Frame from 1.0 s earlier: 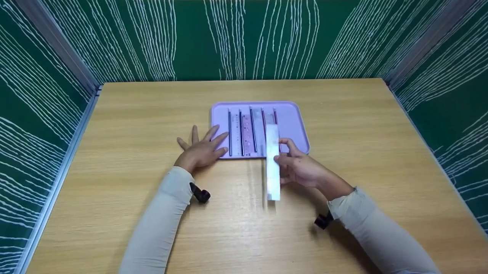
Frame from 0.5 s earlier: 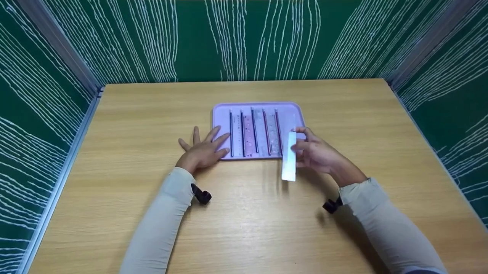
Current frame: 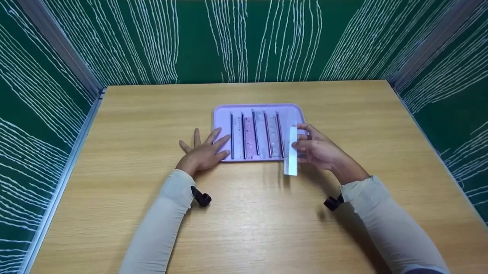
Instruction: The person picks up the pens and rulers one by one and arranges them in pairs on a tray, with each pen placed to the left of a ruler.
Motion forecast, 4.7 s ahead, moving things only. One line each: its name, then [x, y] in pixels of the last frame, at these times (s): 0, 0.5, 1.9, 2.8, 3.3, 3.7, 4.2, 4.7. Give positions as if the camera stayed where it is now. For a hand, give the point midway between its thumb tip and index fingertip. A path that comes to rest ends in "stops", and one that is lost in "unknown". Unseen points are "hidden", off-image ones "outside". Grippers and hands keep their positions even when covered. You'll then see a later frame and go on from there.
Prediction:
pale blue translucent ruler: [291, 150] [296, 144] [295, 137] [292, 137] stops
right hand: [303, 135] [306, 132] [306, 124] [302, 123] [300, 124] [299, 125] stops

